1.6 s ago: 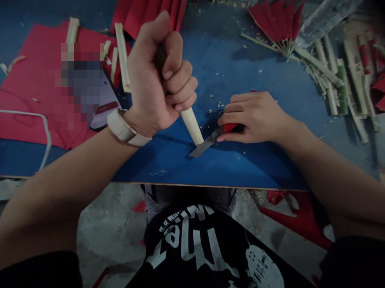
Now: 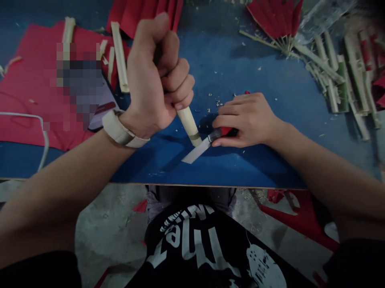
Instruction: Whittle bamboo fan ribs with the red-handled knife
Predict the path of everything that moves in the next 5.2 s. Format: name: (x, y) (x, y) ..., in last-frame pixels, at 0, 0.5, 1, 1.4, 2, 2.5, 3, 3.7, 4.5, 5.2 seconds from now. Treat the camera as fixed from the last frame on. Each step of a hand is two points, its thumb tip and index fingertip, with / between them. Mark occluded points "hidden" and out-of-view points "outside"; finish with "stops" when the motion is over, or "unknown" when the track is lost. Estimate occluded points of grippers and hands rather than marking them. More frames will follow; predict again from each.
red-handled utility knife: (219, 133) (243, 100) (249, 90) (266, 66) (269, 77) (250, 113) (251, 118) (251, 122) (257, 107) (251, 111)
wide flat bamboo strip: (182, 107) (187, 115) (189, 123) (196, 113) (197, 108) (209, 112) (207, 117) stops
left hand: (162, 14)/(154, 68) (194, 84)/(199, 89) (195, 135)/(194, 129) (200, 118)/(194, 114) (218, 92)/(212, 97) (220, 110)/(217, 119) (218, 115)/(215, 126) (219, 115)/(213, 129) (217, 116)/(212, 126) (216, 117)/(211, 128)
right hand: (208, 142)/(215, 127) (241, 104)/(228, 108) (253, 87)/(232, 102) (276, 59)/(245, 87) (271, 50)/(247, 80) (238, 101)/(220, 104) (232, 102)/(221, 110) (229, 108)/(234, 121) (242, 113)/(242, 112) (236, 113)/(250, 118)

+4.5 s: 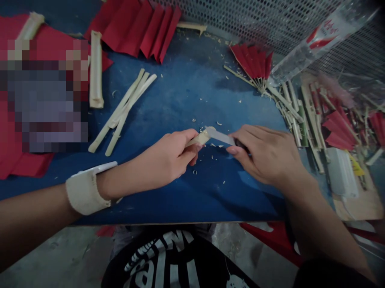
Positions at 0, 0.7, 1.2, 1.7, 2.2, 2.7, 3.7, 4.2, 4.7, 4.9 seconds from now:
red-handled utility knife: (239, 143) (233, 142) (225, 144) (223, 141) (232, 134) (231, 126) (229, 138) (228, 143) (226, 133) (225, 132)
wide flat bamboo strip: (188, 146) (190, 146) (189, 144) (189, 144) (193, 136) (200, 153) (195, 138) (197, 142) (196, 138) (194, 138)
left hand: (201, 146)/(195, 156) (200, 148)/(194, 159) (199, 145)/(193, 158) (198, 146)/(190, 155) (205, 137)/(203, 148) (207, 151)/(202, 163) (208, 139)/(206, 148) (203, 144)/(207, 143) (201, 139)/(202, 145) (200, 138)/(199, 147)
right hand: (225, 149)/(226, 143) (220, 144)/(232, 147) (212, 142)/(224, 149) (208, 139)/(222, 144) (218, 136)/(228, 142) (221, 125)/(229, 145) (217, 141)/(229, 151) (213, 143)/(227, 156) (216, 134)/(227, 154) (214, 133)/(225, 151)

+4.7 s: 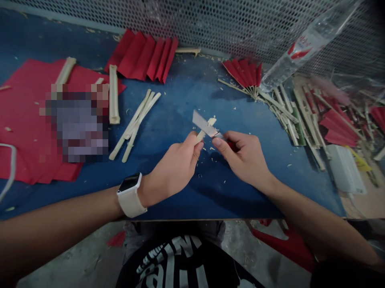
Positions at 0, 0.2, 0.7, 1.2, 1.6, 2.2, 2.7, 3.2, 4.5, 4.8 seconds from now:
red-handled utility knife: (220, 137) (219, 137) (218, 133) (285, 113) (218, 135) (222, 138) (223, 134) (229, 130) hidden (216, 139)
left hand: (200, 144)/(201, 149) (199, 143)/(199, 151) (197, 141)/(197, 149) (198, 145)/(195, 156) (198, 144)/(196, 154) (200, 146)/(200, 154) (202, 149)/(197, 160) (204, 147)/(198, 160) (204, 151)/(198, 162) (200, 148)/(197, 159)
right hand: (211, 139)/(224, 155) (210, 137)/(222, 153) (207, 134)/(217, 150) (300, 78)/(282, 106) (211, 136)/(220, 144) (214, 139)/(222, 146) (224, 122)/(233, 137) (224, 129)/(228, 140) unknown

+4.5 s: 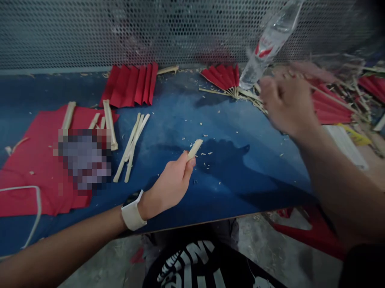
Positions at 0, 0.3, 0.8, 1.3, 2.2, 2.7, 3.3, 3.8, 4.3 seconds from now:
red-handled utility knife: hidden (204, 146) (211, 135) (208, 146) (234, 115) (216, 131) (236, 113) (228, 120) (218, 99)
wide flat bamboo strip: (188, 159) (185, 158) (188, 161) (185, 158) (171, 156) (157, 148) (153, 139) (157, 145) (165, 154)
left hand: (194, 159)/(192, 170) (191, 158)/(191, 168) (192, 160)/(191, 170) (193, 156)/(191, 168) (176, 142)/(183, 152) (160, 132)/(170, 141) (154, 126)/(164, 138) (159, 133)/(170, 143) (172, 140)/(180, 151)

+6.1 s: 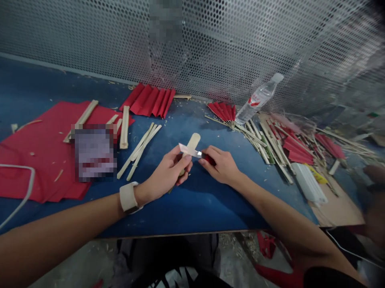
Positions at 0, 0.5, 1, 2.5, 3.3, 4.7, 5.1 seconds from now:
left hand: (194, 154)/(191, 158) (202, 159)/(187, 169) (194, 152)/(188, 161) (202, 163)/(189, 162) (202, 163)/(187, 165) (195, 159)/(191, 167) (196, 157)/(189, 165)
right hand: (199, 160)/(199, 157) (196, 162)/(195, 158) (197, 157)/(201, 159) (196, 164)/(201, 168) stops

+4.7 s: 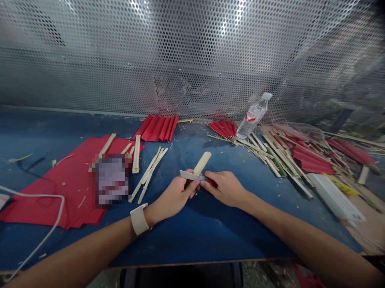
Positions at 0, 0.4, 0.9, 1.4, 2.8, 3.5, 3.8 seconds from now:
left hand: (200, 178)/(198, 186) (200, 176)/(196, 185) (200, 172)/(195, 182) (200, 169)/(194, 181) (202, 178)/(199, 190) (203, 178)/(195, 194) (203, 180)/(194, 193)

